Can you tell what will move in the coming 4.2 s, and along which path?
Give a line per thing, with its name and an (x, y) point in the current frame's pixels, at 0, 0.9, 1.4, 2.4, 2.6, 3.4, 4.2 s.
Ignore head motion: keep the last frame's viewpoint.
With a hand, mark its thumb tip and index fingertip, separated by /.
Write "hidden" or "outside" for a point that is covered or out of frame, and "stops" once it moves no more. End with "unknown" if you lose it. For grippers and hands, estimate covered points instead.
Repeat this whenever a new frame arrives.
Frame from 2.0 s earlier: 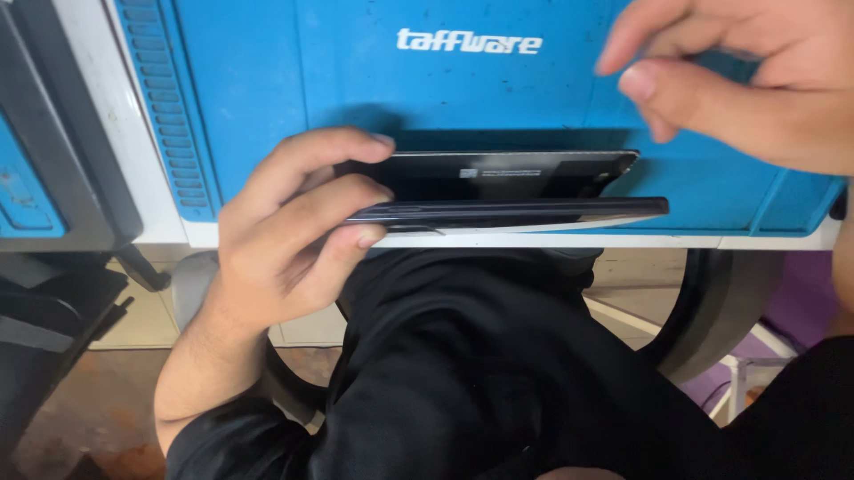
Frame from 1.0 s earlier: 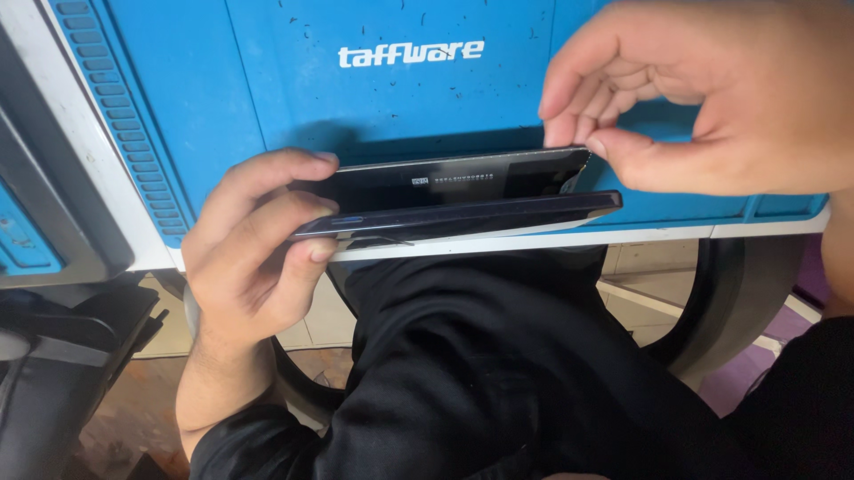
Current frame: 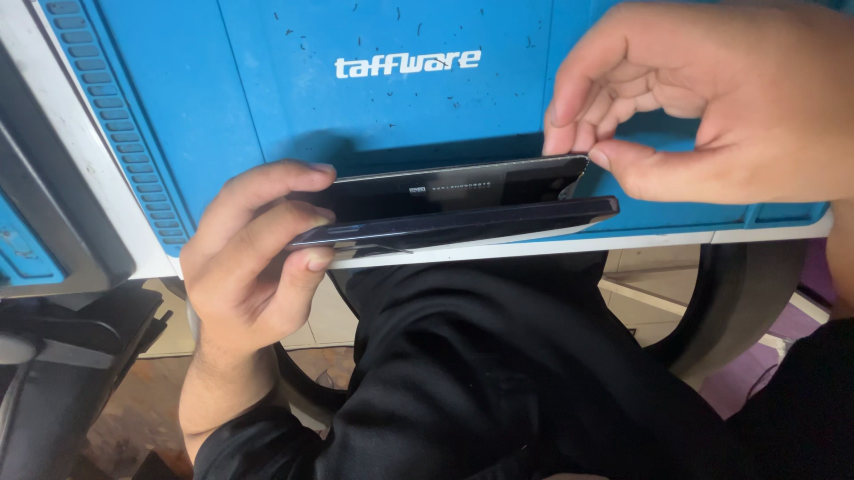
right hand: (602, 147)/(567, 107) (588, 148)/(572, 137) (589, 148)/(568, 145) (585, 150)/(561, 111) (587, 154)/(566, 112) (456, 176)/(445, 129) (468, 162)/(431, 114)

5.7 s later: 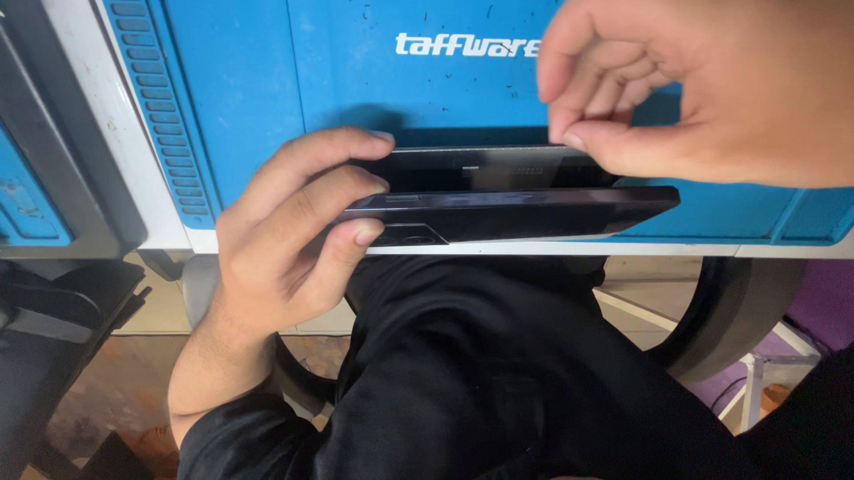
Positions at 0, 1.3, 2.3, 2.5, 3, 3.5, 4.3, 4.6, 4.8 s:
dark smartphone with loose screen panel: (504, 196) (501, 197) (474, 191) (453, 207) (462, 221) (490, 205) (499, 203) stops
left hand: (384, 214)/(375, 176) (382, 211)/(370, 174) (377, 194)/(378, 172) (375, 204)/(377, 184) (374, 222)/(374, 198) (374, 223)/(366, 189) (377, 217)/(366, 182) stops
right hand: (578, 128)/(552, 84) (578, 144)/(558, 91) (523, 145)/(505, 138) (508, 174)/(506, 171) (512, 181)/(529, 175) (586, 123)/(610, 105) (571, 159)/(560, 142) (583, 153)/(562, 139) (582, 154)/(566, 142)

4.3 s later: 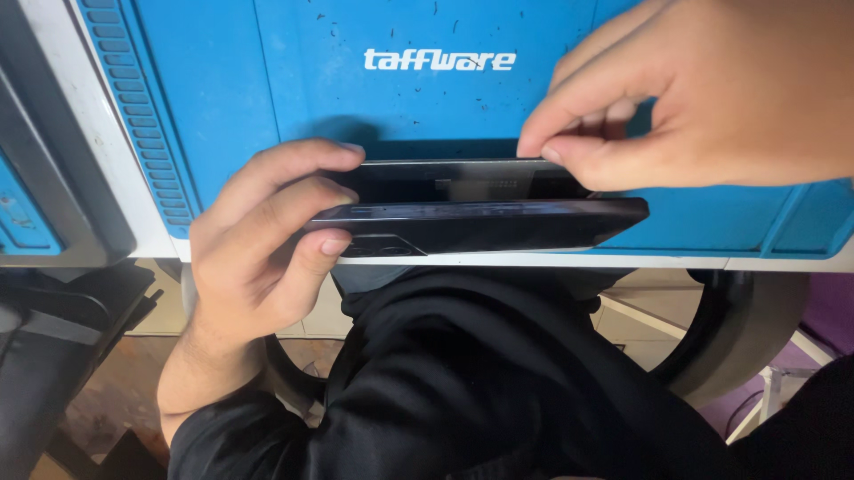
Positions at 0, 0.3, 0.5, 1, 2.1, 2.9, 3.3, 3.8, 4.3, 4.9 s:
right hand: (546, 165)/(538, 149) (558, 159)/(539, 145) (558, 160)/(545, 148) (542, 164)/(532, 149) (554, 165)/(543, 156) (548, 166)/(526, 157) (552, 165)/(524, 155) (572, 139)/(528, 151) (530, 170)/(527, 161) (564, 169)/(528, 158)

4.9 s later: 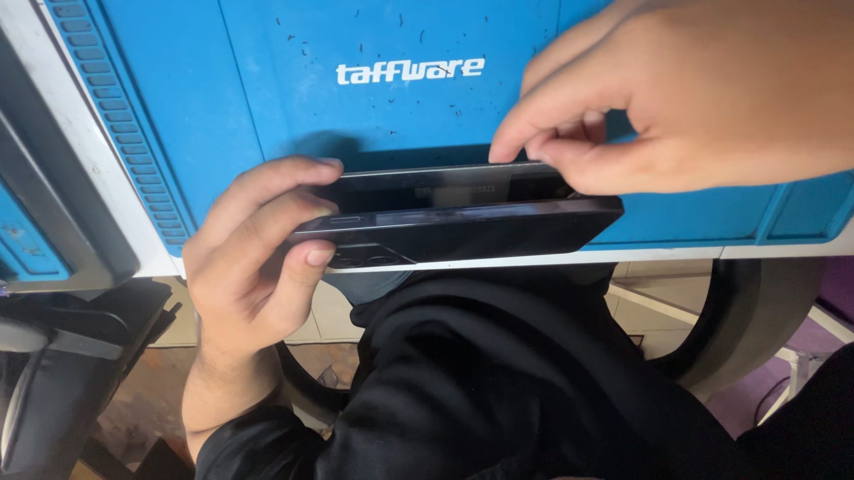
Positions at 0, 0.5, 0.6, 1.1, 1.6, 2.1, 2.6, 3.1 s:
right hand: (546, 164)/(511, 155) (557, 166)/(514, 157) (559, 164)/(507, 157) (572, 161)/(514, 154) (545, 165)/(510, 161) (548, 166)/(507, 162) (526, 172)/(517, 165) (531, 177)/(512, 161)

